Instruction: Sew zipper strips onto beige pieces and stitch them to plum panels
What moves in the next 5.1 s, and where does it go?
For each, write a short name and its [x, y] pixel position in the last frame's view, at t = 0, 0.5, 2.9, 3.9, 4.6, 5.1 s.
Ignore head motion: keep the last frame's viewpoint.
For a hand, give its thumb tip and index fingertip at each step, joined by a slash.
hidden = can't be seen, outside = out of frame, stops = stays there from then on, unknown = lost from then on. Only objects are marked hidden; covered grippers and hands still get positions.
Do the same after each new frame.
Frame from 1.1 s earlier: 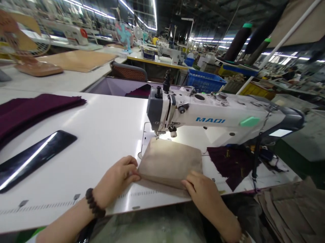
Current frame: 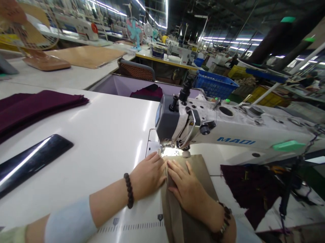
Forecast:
beige fabric piece: [189, 196] [183, 192] [185, 194] [182, 199] [189, 213] [189, 213]
plum zipper strip: hidden hidden [262, 192] [161, 188] [167, 215] [168, 215]
left hand: [168, 175]/[168, 165] [160, 160]/[161, 152] [154, 228]/[170, 218] [154, 232]/[166, 223] unknown
right hand: [172, 184]/[165, 168] [167, 168]/[162, 153] [254, 192]/[245, 184] [166, 167]/[162, 156] [168, 187]/[162, 171] [168, 188]/[161, 171]

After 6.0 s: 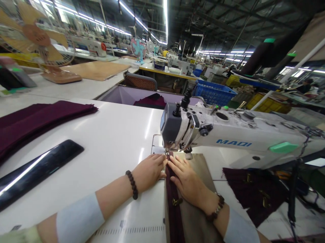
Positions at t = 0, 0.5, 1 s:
beige fabric piece: [193, 200] [191, 170] [192, 174]
plum zipper strip: [175, 201] [170, 181] [171, 182]
plum fabric panel: [38, 119] outside hidden
left hand: [168, 177]/[171, 163] [8, 153]/outside unknown

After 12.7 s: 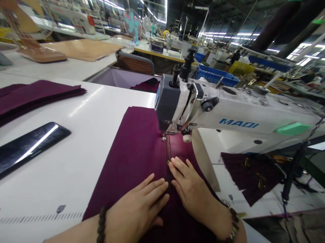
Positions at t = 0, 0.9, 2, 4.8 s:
beige fabric piece: [204, 159] [198, 143] hidden [200, 177]
plum zipper strip: [169, 161] [166, 147] hidden hidden
plum fabric panel: [155, 175] [154, 161] [152, 155] [194, 149]
left hand: [163, 221]/[171, 197] [161, 170]/[167, 158] [163, 170]/[167, 153] [159, 150]/[165, 148]
right hand: [177, 179]/[168, 164] [171, 146]/[165, 140] [173, 144]/[169, 145] [228, 177]/[213, 165]

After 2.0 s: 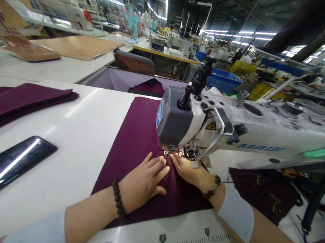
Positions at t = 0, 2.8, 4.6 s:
plum fabric panel: [152, 172] [201, 167] [199, 168]
left hand: [166, 193]/[170, 170] [160, 169]/[168, 165] [173, 164]/[167, 165]
right hand: [177, 158]/[171, 159] [248, 216]/[230, 200] [191, 177]/[187, 171]

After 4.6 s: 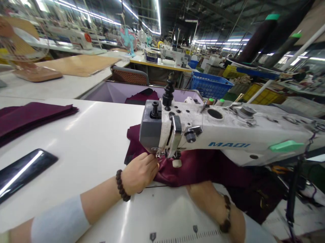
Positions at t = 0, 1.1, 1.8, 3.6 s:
plum fabric panel: [188, 169] [186, 169] [180, 173] [179, 175]
left hand: [161, 166]/[158, 169] [156, 174]/[154, 172] [159, 188]/[159, 164] [160, 186]/[159, 162]
right hand: [182, 179]/[179, 174] [167, 170]/[161, 162] [169, 172]/[160, 160] [190, 184]/[183, 183]

